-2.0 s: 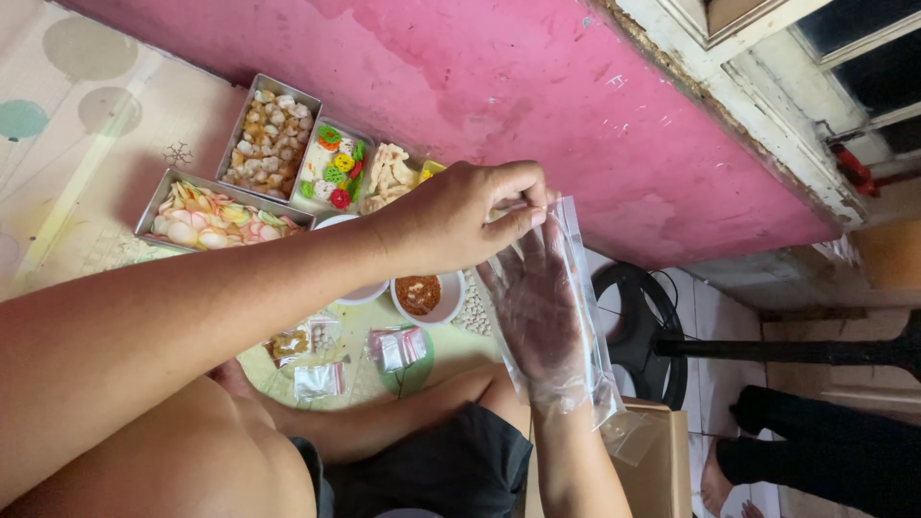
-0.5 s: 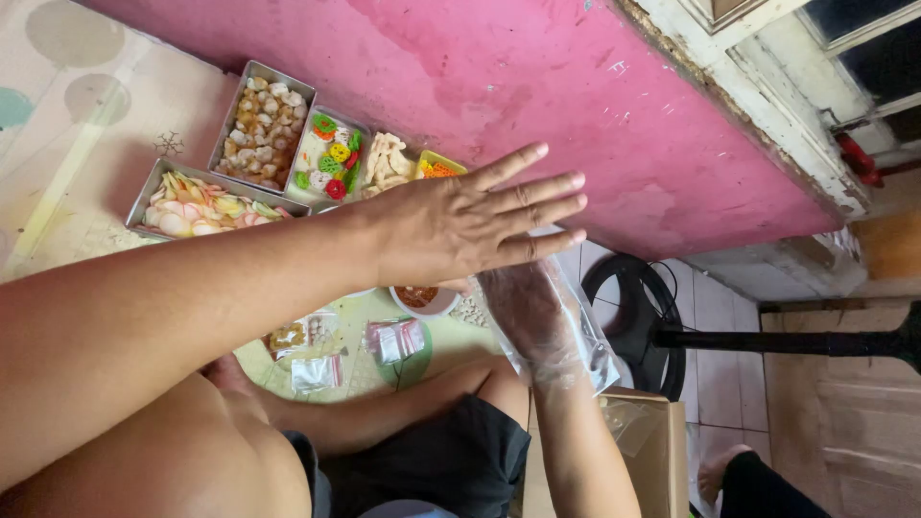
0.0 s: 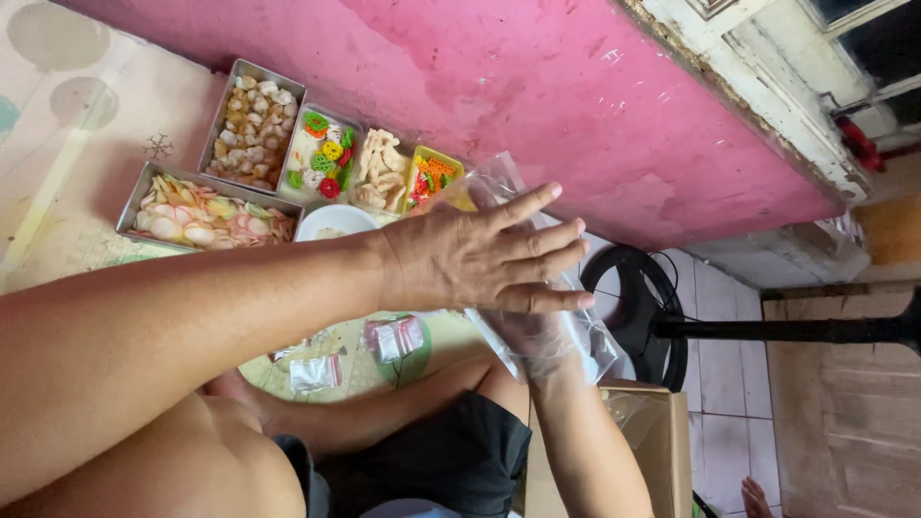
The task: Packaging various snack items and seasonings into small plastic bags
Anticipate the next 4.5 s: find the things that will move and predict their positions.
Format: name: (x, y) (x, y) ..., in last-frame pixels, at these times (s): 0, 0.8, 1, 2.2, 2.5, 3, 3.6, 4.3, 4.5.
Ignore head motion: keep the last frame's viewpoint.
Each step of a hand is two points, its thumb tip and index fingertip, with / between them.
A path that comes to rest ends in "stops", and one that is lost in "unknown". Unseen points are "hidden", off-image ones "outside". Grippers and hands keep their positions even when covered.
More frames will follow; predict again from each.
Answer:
clear zip bag: (532, 281) (502, 252) (480, 234) (244, 274) (171, 284) (151, 307) (201, 315) (239, 324) (243, 324)
small packet of white puffs: (306, 334) (306, 334) (306, 334) hidden hidden hidden hidden (343, 318) (342, 309)
left hand: (498, 271)/(588, 301) (453, 282)/(540, 222) (441, 277)/(517, 185) (269, 338)/(193, 206) (206, 336)/(117, 231) (166, 355)/(88, 260) (215, 363)/(148, 268) (254, 355)/(205, 278) (266, 351)/(218, 273)
right hand: (470, 231)/(457, 203) (493, 279)/(463, 231) (524, 309)/(494, 224) (273, 237)/(282, 249) (250, 223)/(246, 242) (300, 281)/(307, 281) (324, 329)/(328, 308) (355, 307)/(355, 310) (365, 291)/(370, 295)

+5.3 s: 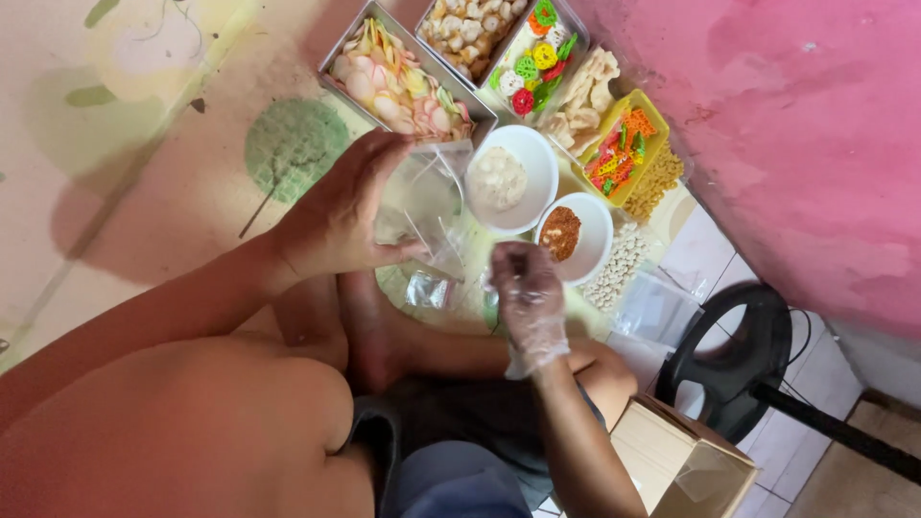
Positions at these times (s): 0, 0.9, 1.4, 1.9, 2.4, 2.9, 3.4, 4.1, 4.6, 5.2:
clear zip bag: (423, 204) (430, 209) (424, 209) (419, 219) (419, 215) (430, 233) (428, 235) (432, 221) (433, 215) (444, 219)
small packet of yellow-brown snack: hidden hidden hidden hidden (485, 258) (539, 262) (489, 257) hidden hidden hidden
left hand: (426, 250)/(416, 145) (422, 253)/(417, 146) (415, 250)/(413, 147) (415, 250)/(414, 153) (412, 249)/(410, 150) (435, 266)/(439, 168) (434, 272)/(440, 174) (433, 263)/(429, 158) (431, 261)/(433, 158) (439, 260)/(447, 157)
right hand: (495, 257)/(499, 250) (420, 261)/(435, 250) (446, 254)/(456, 257) (471, 261)/(480, 262) (510, 267)/(522, 272) (586, 283)/(605, 290) (525, 267)/(537, 273) (476, 267)/(488, 264) (458, 251)/(468, 247) (468, 257)/(471, 253)

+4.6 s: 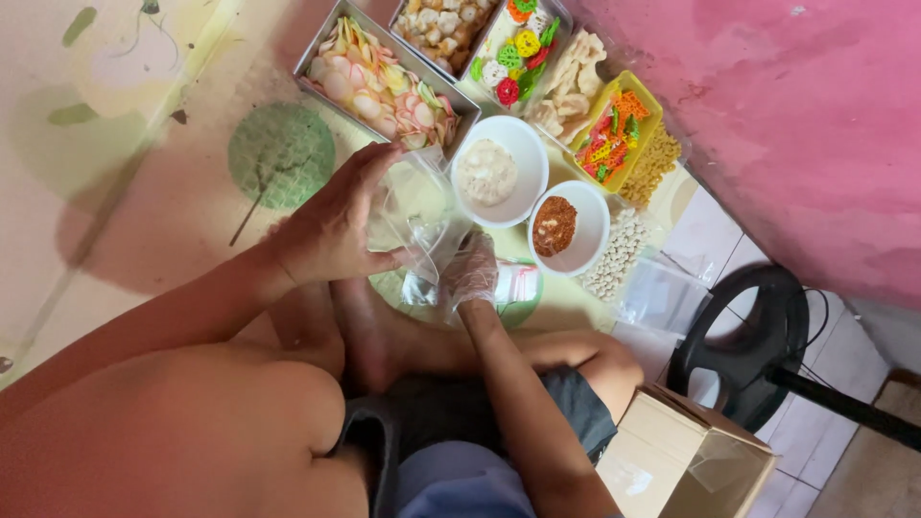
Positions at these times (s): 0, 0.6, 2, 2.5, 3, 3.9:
clear zip bag: (407, 210) (419, 213) (432, 235) (381, 203) (316, 169) (295, 158)
left hand: (410, 257)/(401, 152) (418, 255)/(415, 151) (432, 269)/(427, 161) (382, 246)/(361, 136) (334, 199)/(280, 106) (318, 198)/(265, 99)
right hand: (449, 247)/(459, 242) (459, 252)/(463, 248) (486, 251)/(492, 245) (500, 209)/(508, 204) (471, 85)/(480, 82) (302, 69)/(329, 57)

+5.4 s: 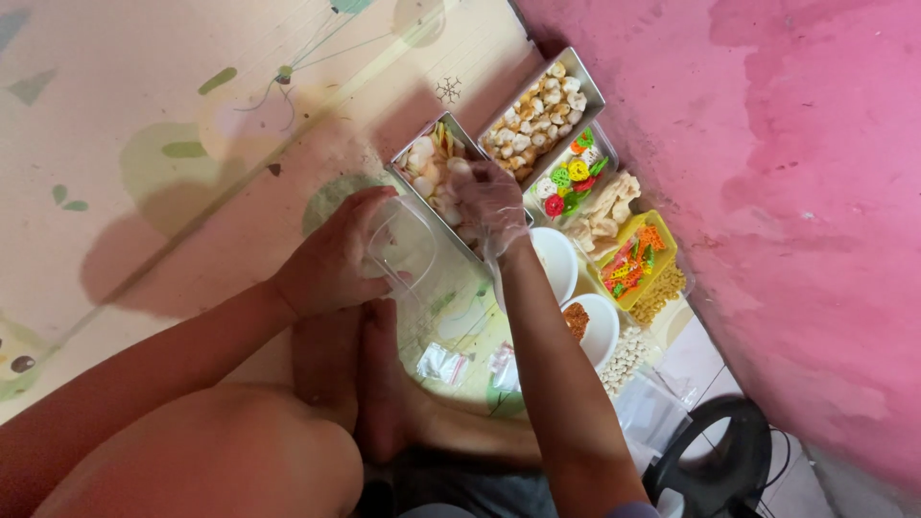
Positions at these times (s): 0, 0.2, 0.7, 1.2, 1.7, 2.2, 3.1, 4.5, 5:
clear zip bag: (399, 245) (405, 242) (435, 248) (428, 247) (419, 244) (422, 245) (423, 246) (436, 256) (440, 250)
handful of pink-edged crackers: (460, 170) (472, 173) (517, 225) hidden hidden hidden hidden (498, 214) (530, 239)
left hand: (403, 282)/(392, 193) (406, 280)/(400, 189) (425, 278)/(424, 195) (423, 278)/(420, 189) (421, 278)/(415, 189) (420, 282)/(416, 195) (426, 283)/(421, 193) (431, 287)/(434, 201) (435, 284)/(440, 201)
right hand: (451, 165)/(458, 165) (466, 170)/(472, 172) (502, 232)/(516, 211) (473, 220)/(483, 210) (460, 211)/(484, 203) (459, 199)/(485, 204) (491, 215)/(490, 198) (490, 206)/(502, 197) (528, 227)/(537, 213)

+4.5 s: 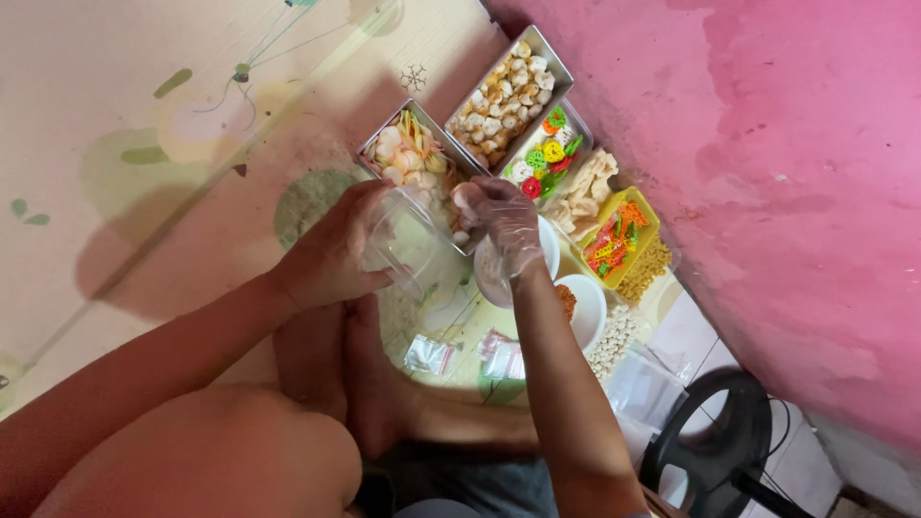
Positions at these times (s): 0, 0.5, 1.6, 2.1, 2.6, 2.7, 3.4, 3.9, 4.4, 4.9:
clear zip bag: (400, 242) (403, 236) (412, 246) (406, 256) (415, 302) (414, 307) (413, 284) (430, 148) (446, 134) (466, 60)
handful of pink-edged crackers: (466, 197) (493, 217) (391, 242) (389, 252) hidden hidden hidden hidden hidden hidden
handful of fried dumpling pieces: hidden hidden hidden hidden hidden hidden hidden hidden (525, 81) (535, 59)
left hand: (400, 274)/(392, 186) (403, 270)/(397, 184) (407, 280)/(401, 194) (408, 291)/(398, 203) (409, 320)/(411, 244) (406, 326)/(415, 251) (411, 302)/(415, 224) (429, 195)/(415, 78) (430, 174)/(435, 64) (441, 119)/outside
right hand: (457, 189)/(469, 179) (488, 204)/(499, 190) (490, 220)/(497, 205) (457, 205)/(463, 192) (536, 102)/(538, 102) (546, 86)/(547, 86) (536, 75)/(536, 57) (530, 83)/(540, 76) (518, 78)/(529, 69) (539, 60)/(541, 41)

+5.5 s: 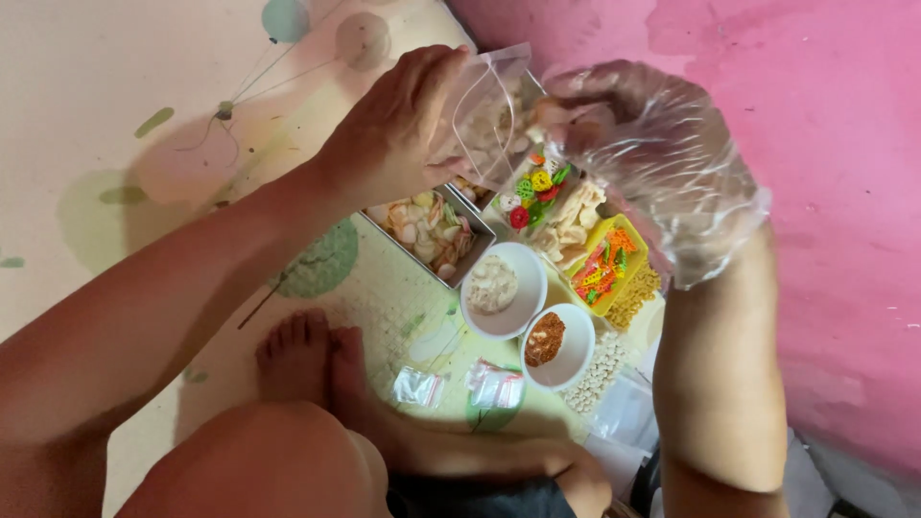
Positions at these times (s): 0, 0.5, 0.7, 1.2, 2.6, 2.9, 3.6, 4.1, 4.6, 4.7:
clear zip bag: (482, 118) (499, 130) (497, 121) (508, 125) (521, 119) (519, 117) (526, 137) (533, 123) (511, 107) (513, 107)
handful of fried dumpling pieces: (547, 121) (468, 154) hidden hidden hidden hidden hidden hidden hidden hidden
handful of fried dumpling pieces: hidden hidden hidden hidden hidden hidden (580, 133) (515, 136) (505, 117) (505, 116)
left hand: (471, 163)/(464, 54) (491, 182)/(490, 73) (482, 179)/(479, 64) (497, 187)/(506, 69) (504, 177)/(514, 64) (497, 176)/(512, 64) (515, 185)/(528, 87) (514, 181)/(526, 74) (495, 162)/(504, 52) (503, 161)/(504, 54)
right hand: (551, 132)/(552, 92) (564, 116)/(583, 83) (603, 92)/(607, 74) (559, 113)/(556, 113) (544, 126)/(526, 110) (501, 145)/(521, 119) (582, 132)/(575, 113) (606, 113)/(622, 92) (492, 150)/(486, 135) (483, 155)/(477, 136)

